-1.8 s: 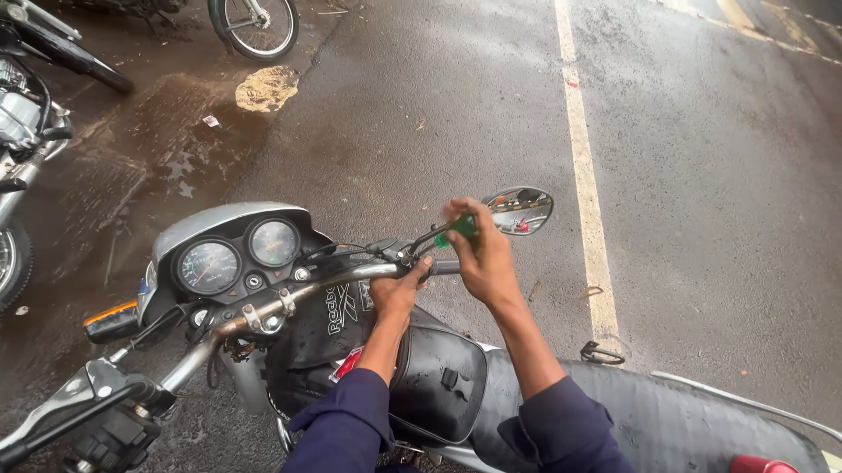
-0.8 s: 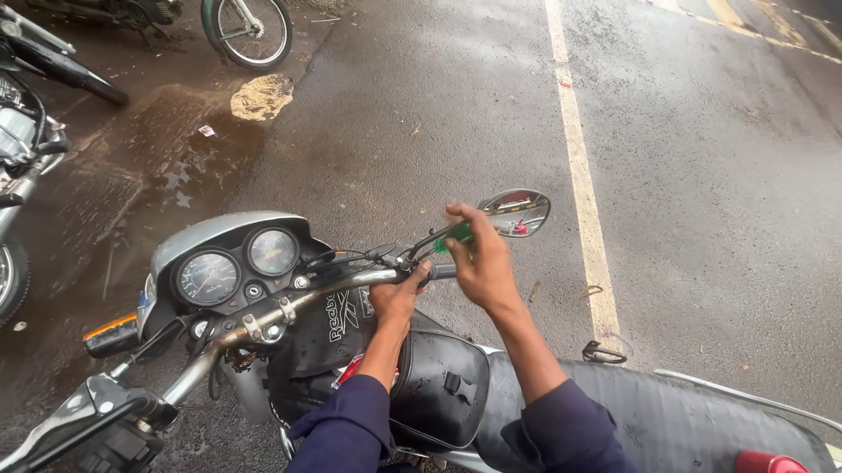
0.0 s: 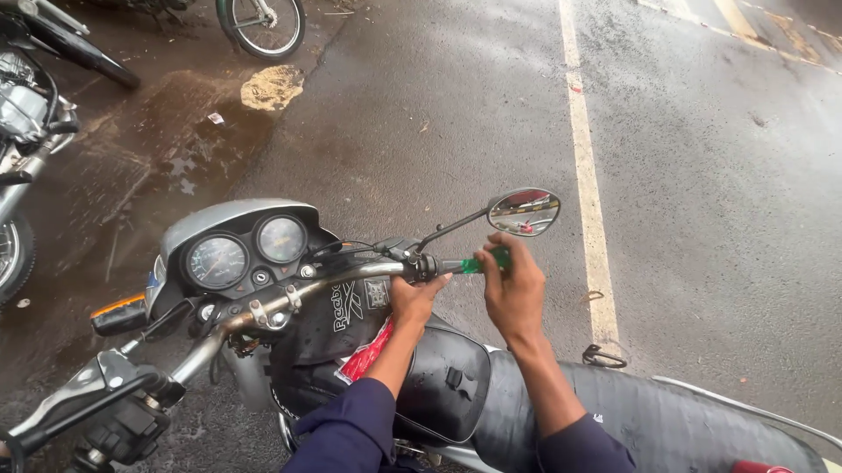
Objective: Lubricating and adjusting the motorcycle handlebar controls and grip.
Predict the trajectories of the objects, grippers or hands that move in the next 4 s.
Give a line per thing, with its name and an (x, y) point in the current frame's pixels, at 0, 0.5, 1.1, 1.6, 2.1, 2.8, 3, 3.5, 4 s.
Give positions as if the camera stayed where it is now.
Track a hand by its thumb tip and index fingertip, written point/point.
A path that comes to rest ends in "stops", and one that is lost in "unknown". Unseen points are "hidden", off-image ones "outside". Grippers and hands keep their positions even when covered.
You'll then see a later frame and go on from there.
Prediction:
right hand: (484, 250)/(493, 236) (484, 258)/(496, 244) (472, 251)/(488, 227) (472, 244)/(489, 220) (471, 243)/(487, 209) (468, 241)/(484, 207) (471, 235)/(483, 210) (472, 237)/(490, 219) (465, 240)/(483, 218)

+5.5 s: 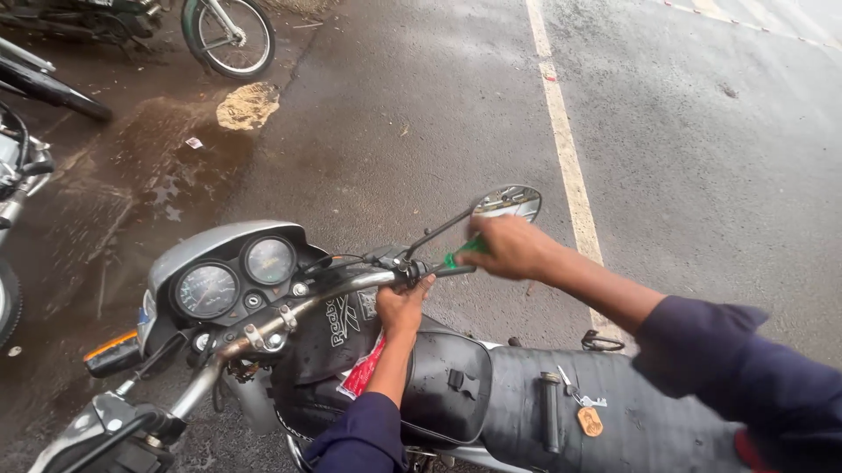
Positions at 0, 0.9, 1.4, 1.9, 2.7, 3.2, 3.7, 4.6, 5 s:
right hand: (464, 248)/(496, 248) (454, 273)/(448, 251) (465, 261)/(471, 253) (454, 267)/(476, 261) (461, 276)/(441, 252) (463, 280)/(477, 258) (456, 273)/(471, 255) (452, 264)/(447, 248) (454, 276)/(450, 265)

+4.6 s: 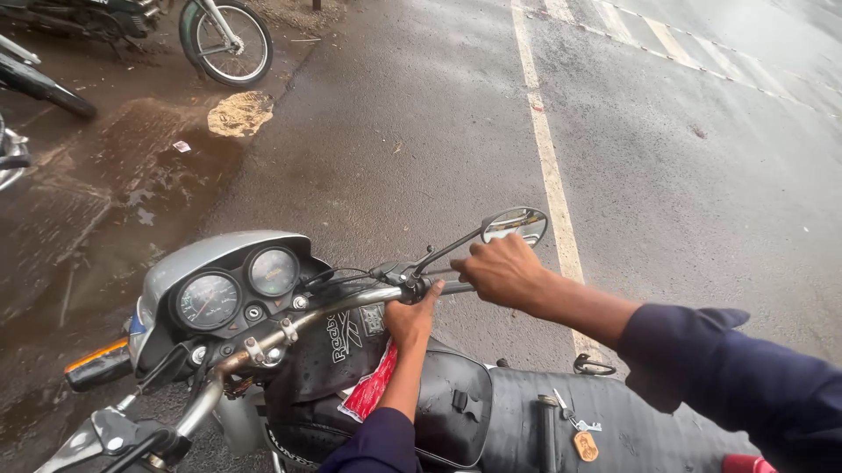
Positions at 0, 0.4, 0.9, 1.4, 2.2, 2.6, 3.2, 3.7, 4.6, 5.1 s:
green-handled screwdriver: (458, 269) (458, 279) (451, 271) (444, 265) (444, 267) (441, 271) (442, 271) (443, 272) (383, 392) (367, 392)
left hand: (445, 285)/(427, 293) (439, 282)/(422, 292) (439, 279)/(421, 290) (440, 282)/(422, 292) (439, 284)/(424, 288) (441, 288)/(421, 282) (444, 288)/(428, 286) (443, 286)/(422, 276) (360, 335)/(382, 349) (343, 337)/(363, 352)
right hand: (463, 280)/(457, 264) (464, 291)/(459, 280) (463, 278)/(458, 262) (448, 263)/(456, 260) (451, 284)/(450, 263) (454, 271)/(463, 259) (464, 275)/(470, 261) (461, 274)/(479, 268) (438, 292)/(435, 271) (431, 286)/(434, 266)

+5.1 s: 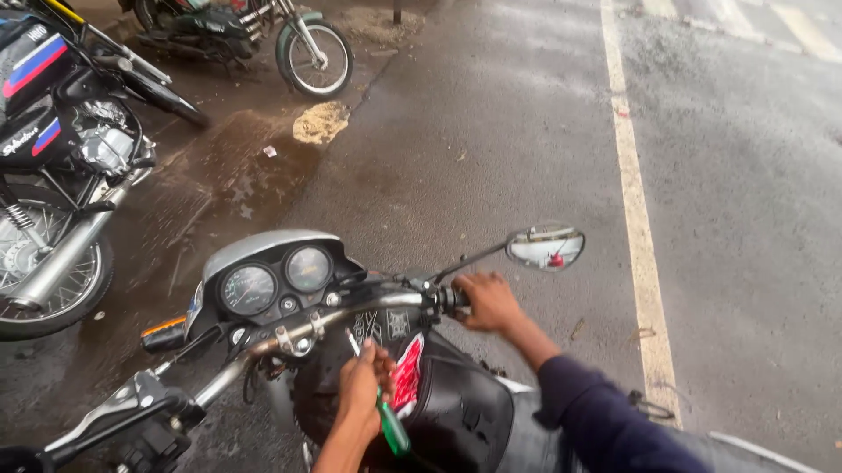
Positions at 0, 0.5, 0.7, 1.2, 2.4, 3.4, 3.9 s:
green-handled screwdriver: (380, 399) (354, 341) (350, 342) (352, 346) hidden outside (593, 468)
black throttle grip: (479, 298) (483, 306) (480, 301) (481, 305) (489, 296) (491, 310) (491, 310)
left hand: (363, 344)/(382, 360) (382, 304)/(354, 292) (385, 303)/(364, 299) (387, 304)/(365, 305) (410, 289)/(391, 291) (352, 415)/(353, 413) (345, 409)/(342, 415)
right hand: (458, 302)/(462, 282) (460, 314)/(458, 304) (464, 300)/(469, 291) (455, 330)/(456, 323) (471, 307)/(471, 286) outside outside

